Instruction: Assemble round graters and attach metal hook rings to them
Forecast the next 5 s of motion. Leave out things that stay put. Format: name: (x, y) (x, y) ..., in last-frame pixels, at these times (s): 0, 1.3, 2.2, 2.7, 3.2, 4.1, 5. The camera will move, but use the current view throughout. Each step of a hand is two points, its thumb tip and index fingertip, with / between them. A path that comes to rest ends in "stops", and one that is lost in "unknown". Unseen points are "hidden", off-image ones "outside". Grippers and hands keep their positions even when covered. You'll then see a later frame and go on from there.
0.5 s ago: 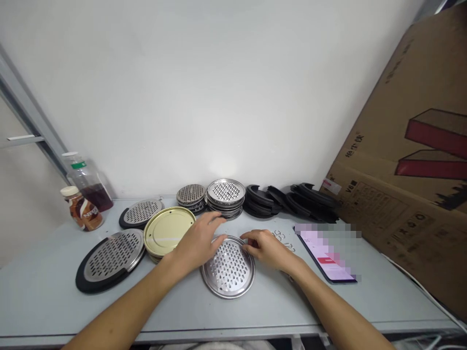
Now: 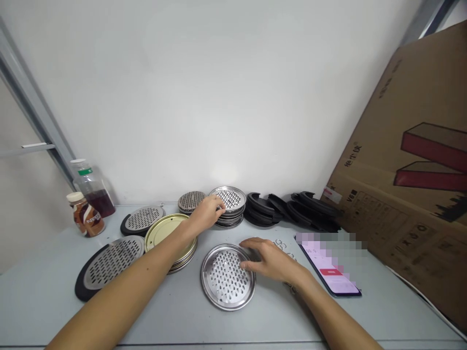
round perforated steel grater lid: (228, 198) (235, 186) (227, 268) (230, 272) stops
left hand: (224, 208)/(225, 211) (221, 194)/(226, 192) (214, 271)/(207, 246) (214, 302)/(215, 257) (216, 299)/(217, 258) stops

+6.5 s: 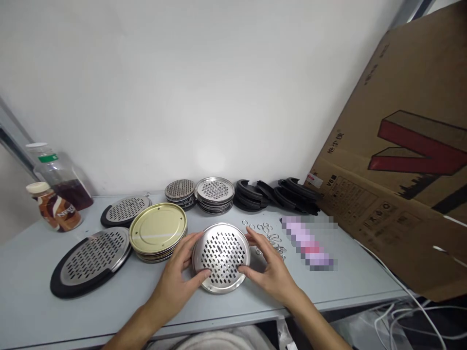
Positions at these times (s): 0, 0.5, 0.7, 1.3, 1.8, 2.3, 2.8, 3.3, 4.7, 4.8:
round perforated steel grater lid: (221, 258) (224, 272) (224, 279) (222, 280) (225, 278) (218, 257) (219, 257) (219, 259) (217, 259) (215, 261)
left hand: (205, 267)/(202, 235) (199, 267)/(206, 257) (202, 270)/(216, 263) (198, 270)/(216, 262) (199, 269)/(214, 261) (204, 254)/(195, 233) (206, 277)/(207, 245) (211, 281)/(218, 250) stops
right hand: (242, 264)/(247, 229) (250, 262)/(240, 252) (244, 266)/(232, 254) (241, 274)/(230, 258) (248, 266)/(242, 255) (248, 252)/(244, 237) (235, 296)/(234, 243) (234, 297)/(232, 248) (233, 298)/(232, 247) (238, 287)/(237, 240)

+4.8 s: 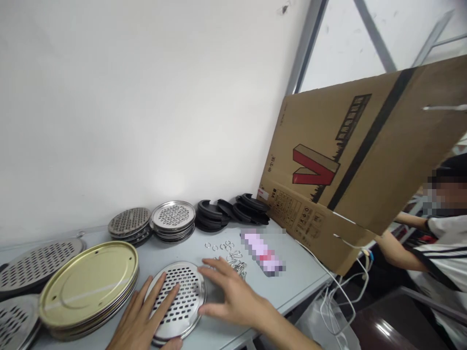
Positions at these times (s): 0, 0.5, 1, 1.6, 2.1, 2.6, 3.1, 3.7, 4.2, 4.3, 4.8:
round perforated steel grater lid: (175, 301) (173, 300) (175, 299) (175, 299) (175, 299) (170, 293) (171, 295) (174, 296) (174, 294) (174, 293) (176, 296)
round black plastic holder: (253, 202) (253, 202) (253, 202) (253, 201) (226, 256) (233, 284) (198, 293) (194, 290) (191, 290) (190, 289) (187, 293)
left hand: (172, 327)/(180, 288) (172, 343)/(176, 286) (168, 331)/(177, 285) (167, 336)/(176, 284) (165, 339)/(171, 287) (163, 329)/(166, 282) (159, 332)/(170, 286) (166, 335)/(173, 288) (157, 332)/(160, 277) (157, 333)/(165, 283) (162, 337)/(162, 274)
right hand: (201, 326)/(200, 268) (187, 340)/(186, 286) (213, 262)/(210, 243) (253, 199)/(251, 195) (241, 240)/(238, 239) (245, 266)/(235, 261) (209, 331)/(199, 259) (207, 330)/(199, 257) (208, 315)/(206, 255) (206, 316)/(204, 257) (202, 325)/(201, 259)

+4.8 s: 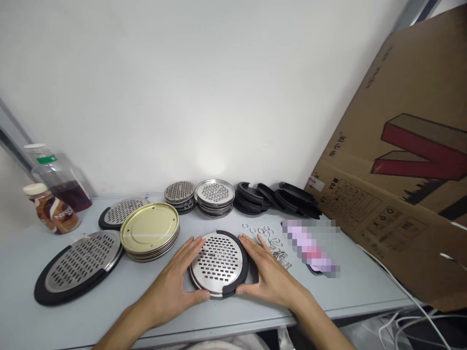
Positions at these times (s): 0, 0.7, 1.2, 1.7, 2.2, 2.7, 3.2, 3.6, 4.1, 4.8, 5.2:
round perforated steel grater lid: (216, 262) (215, 262) (216, 263) (223, 245) hidden hidden hidden hidden hidden hidden hidden
round black plastic holder: (225, 262) (222, 262) (224, 264) (226, 253) (226, 246) (218, 262) (216, 265) stops
left hand: (204, 289)/(204, 240) (207, 297)/(215, 249) (205, 298)/(214, 250) (198, 265)/(191, 232) (200, 274)/(205, 241) (203, 270)/(203, 245) (202, 267)/(201, 245) stops
right hand: (238, 294)/(238, 236) (234, 299)/(235, 236) (230, 302)/(228, 257) (248, 267)/(241, 249) (254, 249)/(249, 231) (243, 256)/(237, 242) (241, 261)/(234, 248) (260, 241)/(253, 241) (267, 239)/(260, 239) (258, 251)/(249, 245) (255, 237)/(251, 235)

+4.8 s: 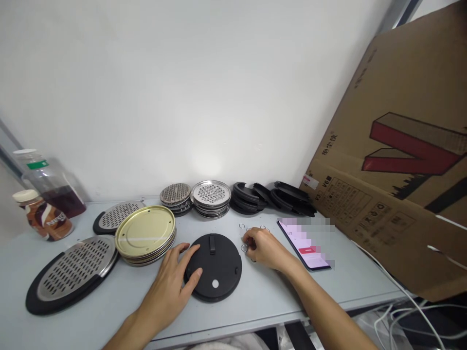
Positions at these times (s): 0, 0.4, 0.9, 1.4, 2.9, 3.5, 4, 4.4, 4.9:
small metal hook clip: (244, 240) (246, 234) (248, 227) (248, 229) (212, 259) (211, 260) stops
small metal ring: hidden hidden hidden (245, 242) (207, 259) (208, 261) stops
left hand: (196, 268)/(199, 247) (196, 267)/(199, 248) (246, 250)/(248, 246) (245, 245)/(245, 245) (208, 262)/(211, 254) (207, 263)/(215, 253) stops
right hand: (254, 251)/(245, 246) (251, 237)/(247, 236) (251, 225)/(249, 222) (249, 227)/(248, 224) (215, 259)/(212, 259) (212, 261)/(213, 259) (212, 264)/(206, 264) (214, 260)/(209, 270) (214, 260)/(208, 272)

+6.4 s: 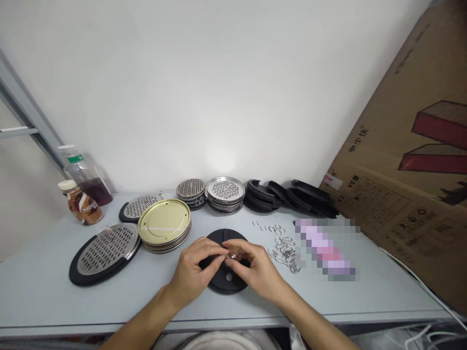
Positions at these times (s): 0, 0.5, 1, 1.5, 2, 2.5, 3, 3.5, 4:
round black plastic holder: (226, 261) (226, 261) (226, 260) (225, 274) (224, 282) (224, 276) stops
small metal hook clip: (231, 256) (229, 251) (230, 227) (228, 236) (227, 241) (225, 236) stops
small metal ring: (228, 256) (224, 251) (227, 227) (225, 236) (224, 241) (223, 236) stops
left hand: (222, 255)/(229, 254) (219, 253)/(225, 251) (222, 229)/(227, 227) (220, 236)/(226, 235) (220, 242)/(226, 243) (217, 238)/(224, 238) stops
right hand: (228, 260)/(222, 247) (231, 255)/(226, 253) (235, 229)/(231, 230) (234, 238)/(228, 238) (236, 244)/(230, 246) (230, 240)/(223, 239) (233, 241)/(220, 238) (233, 242)/(222, 240) (232, 242)/(223, 245)

